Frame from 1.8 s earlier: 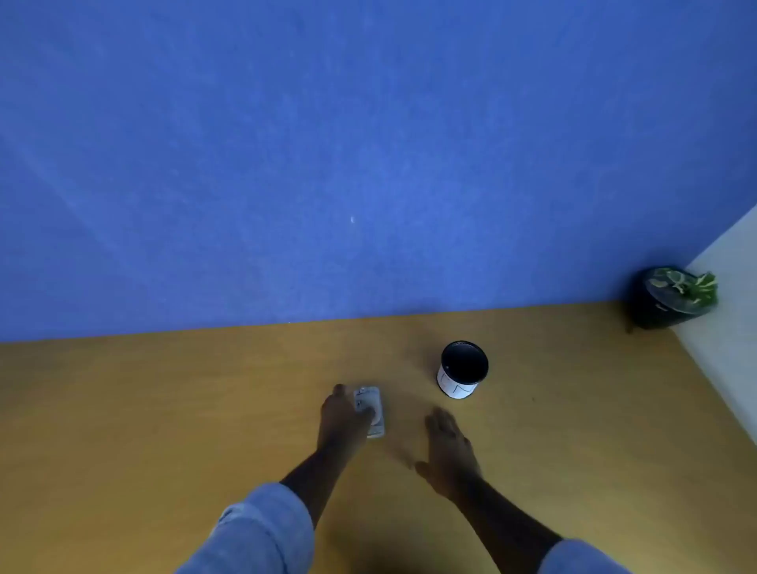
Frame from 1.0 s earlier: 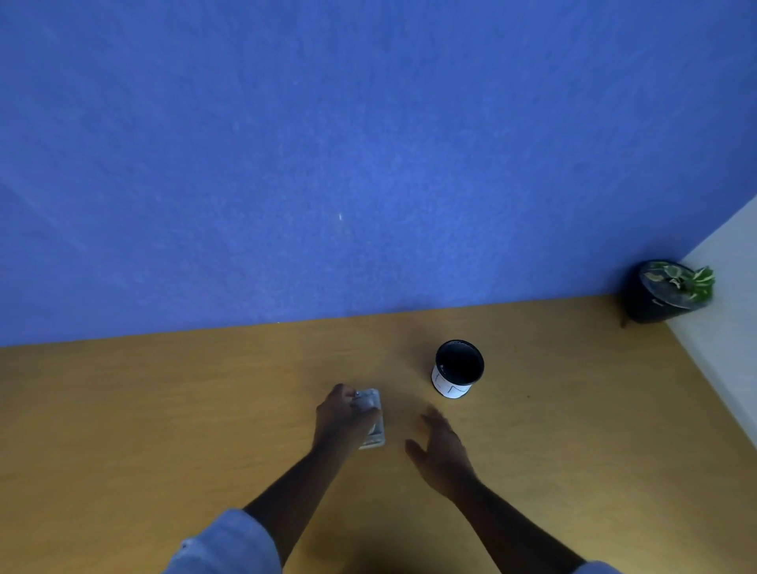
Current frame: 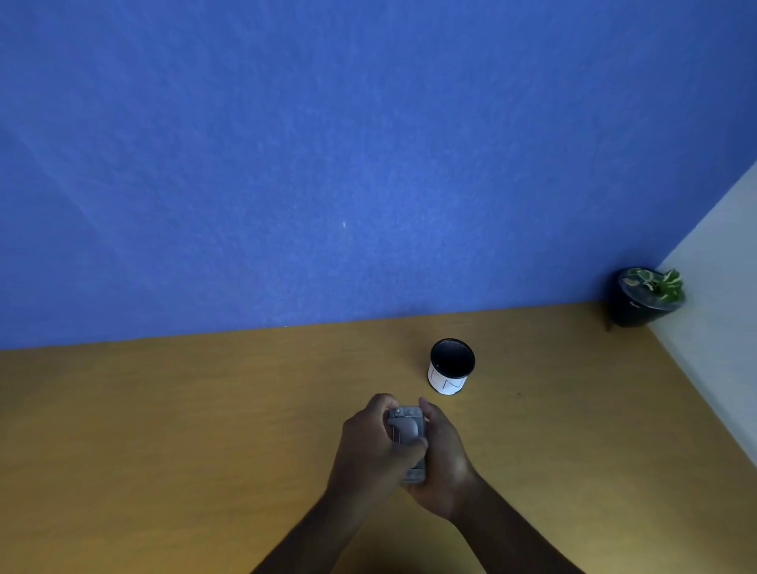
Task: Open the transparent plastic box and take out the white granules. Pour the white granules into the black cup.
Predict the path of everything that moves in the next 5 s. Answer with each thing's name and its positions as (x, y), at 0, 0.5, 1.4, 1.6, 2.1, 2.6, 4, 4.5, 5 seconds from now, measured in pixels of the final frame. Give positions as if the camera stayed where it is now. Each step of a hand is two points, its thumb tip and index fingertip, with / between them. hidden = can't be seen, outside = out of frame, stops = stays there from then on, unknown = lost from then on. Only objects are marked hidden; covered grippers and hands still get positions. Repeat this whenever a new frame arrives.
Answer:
grey metal hole punch: (408, 443) (411, 448) (414, 435) (411, 430) (354, 410) (335, 435) (317, 440) (328, 428) (328, 428)
transparent plastic tray: hidden hidden hidden (426, 449) (416, 439) (417, 441) (421, 441) (422, 432) (437, 400)
white paper granules: hidden hidden hidden hidden (421, 437) (422, 438) (427, 438) (427, 429) (441, 397)
left hand: (423, 444)/(408, 420) (428, 449)/(411, 422) (429, 436)/(418, 405) (419, 426)/(405, 392) (343, 401)/(363, 395) (321, 433)/(338, 429) (313, 423)/(312, 435) (400, 384)/(402, 397) (422, 377)/(421, 382)
right hand: (421, 405)/(381, 423) (423, 409)/(380, 427) (427, 400)/(380, 415) (430, 397)/(379, 411) (428, 391)/(386, 413) (428, 394)/(387, 417) (435, 395)/(391, 415) (440, 384)/(394, 416) (458, 362)/(413, 384)

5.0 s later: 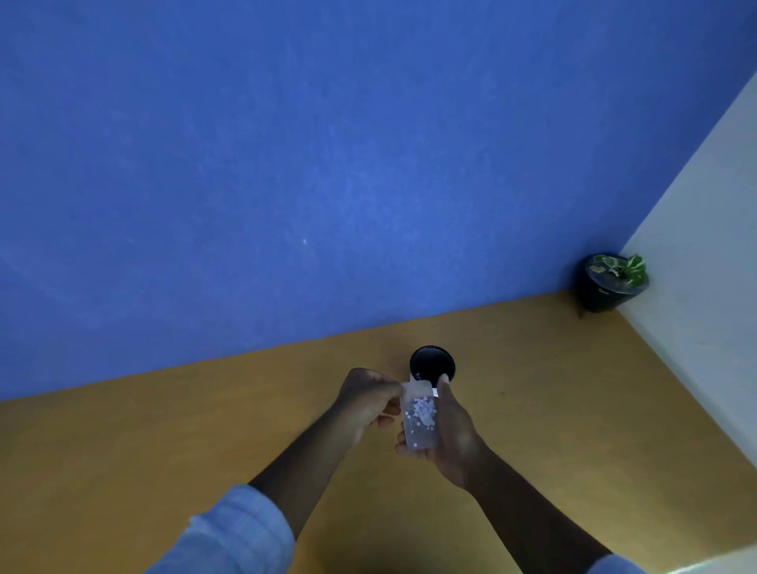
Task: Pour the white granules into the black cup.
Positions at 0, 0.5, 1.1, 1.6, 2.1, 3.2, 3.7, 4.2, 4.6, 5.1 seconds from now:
transparent plastic tray: (420, 415) (427, 354) (432, 351) (434, 353) (433, 354) (430, 341) (422, 353) (422, 370) (441, 355) (433, 350)
white paper granules: (423, 412) (430, 352) (433, 357) (433, 372) stops
left hand: (403, 393)/(402, 398) (409, 340)/(405, 340) (415, 339)/(416, 337) (417, 347)/(420, 344) (416, 352)/(418, 353) (412, 342)/(410, 339) (400, 340)/(399, 334) (403, 358)/(401, 352) (420, 353)/(422, 347) (414, 346)/(414, 346)
right hand: (438, 374)/(394, 402) (462, 360)/(447, 365) (450, 374)/(439, 357) (450, 376)/(440, 355) (445, 379)/(437, 356) (447, 377)/(464, 351) (454, 358)/(432, 364) (433, 357)/(410, 360) (444, 360)/(440, 360) (448, 360)/(433, 341)

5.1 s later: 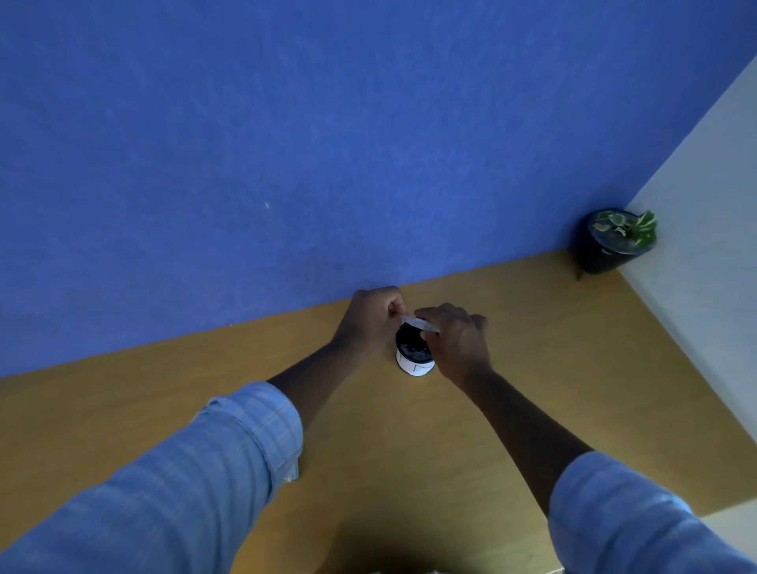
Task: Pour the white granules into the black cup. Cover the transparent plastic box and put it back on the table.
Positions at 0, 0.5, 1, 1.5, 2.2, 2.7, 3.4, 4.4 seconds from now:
grey metal hole punch: (293, 472) (293, 472) (293, 472) (293, 472) (279, 453) (325, 425) (358, 436) (338, 460)
transparent plastic tray: (420, 324) (410, 329) (382, 388) (366, 413) (365, 421) (363, 414) (371, 427) hidden
left hand: (399, 321)/(399, 322) (398, 323)/(393, 314) (290, 434)/(275, 372) (296, 506)/(271, 416) (307, 486)/(282, 417) (343, 459)/(322, 390) (376, 461)/(345, 379) (314, 431)/(331, 420)
right hand: (437, 334)/(420, 313) (406, 328)/(397, 320) (376, 389)/(363, 371) (357, 395)/(344, 396) (363, 392)/(342, 406) (370, 392)/(339, 397) (369, 408)/(333, 412) (350, 453)/(337, 454)

